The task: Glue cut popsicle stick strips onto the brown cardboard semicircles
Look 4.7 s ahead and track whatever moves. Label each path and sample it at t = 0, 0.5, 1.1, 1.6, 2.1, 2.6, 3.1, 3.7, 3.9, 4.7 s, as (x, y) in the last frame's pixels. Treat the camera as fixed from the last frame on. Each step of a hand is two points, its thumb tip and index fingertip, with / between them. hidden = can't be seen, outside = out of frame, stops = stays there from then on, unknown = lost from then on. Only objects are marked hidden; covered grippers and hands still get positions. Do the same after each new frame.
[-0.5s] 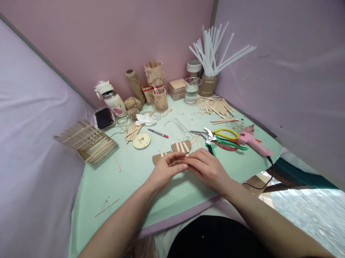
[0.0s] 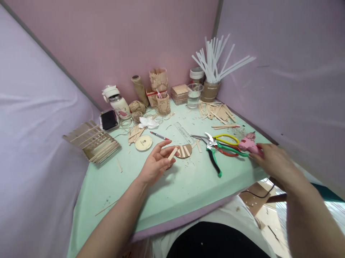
pink hot glue gun: (252, 146) (240, 153) (212, 171) (210, 169) (210, 168) (212, 165) (214, 161) (216, 160) (243, 149) (245, 146)
cut popsicle stick strip: (172, 154) (169, 154) (171, 156) (172, 157) (173, 157) (173, 158) (173, 158) (174, 154) (170, 156) (159, 163)
left hand: (171, 159)/(170, 142) (168, 161)/(167, 142) (169, 165)/(168, 144) (171, 165)/(169, 146) (172, 166)/(170, 146) (172, 166)/(170, 146) (172, 167)/(171, 146) (174, 162)/(167, 143) (162, 157)/(160, 145) (157, 168)/(161, 154)

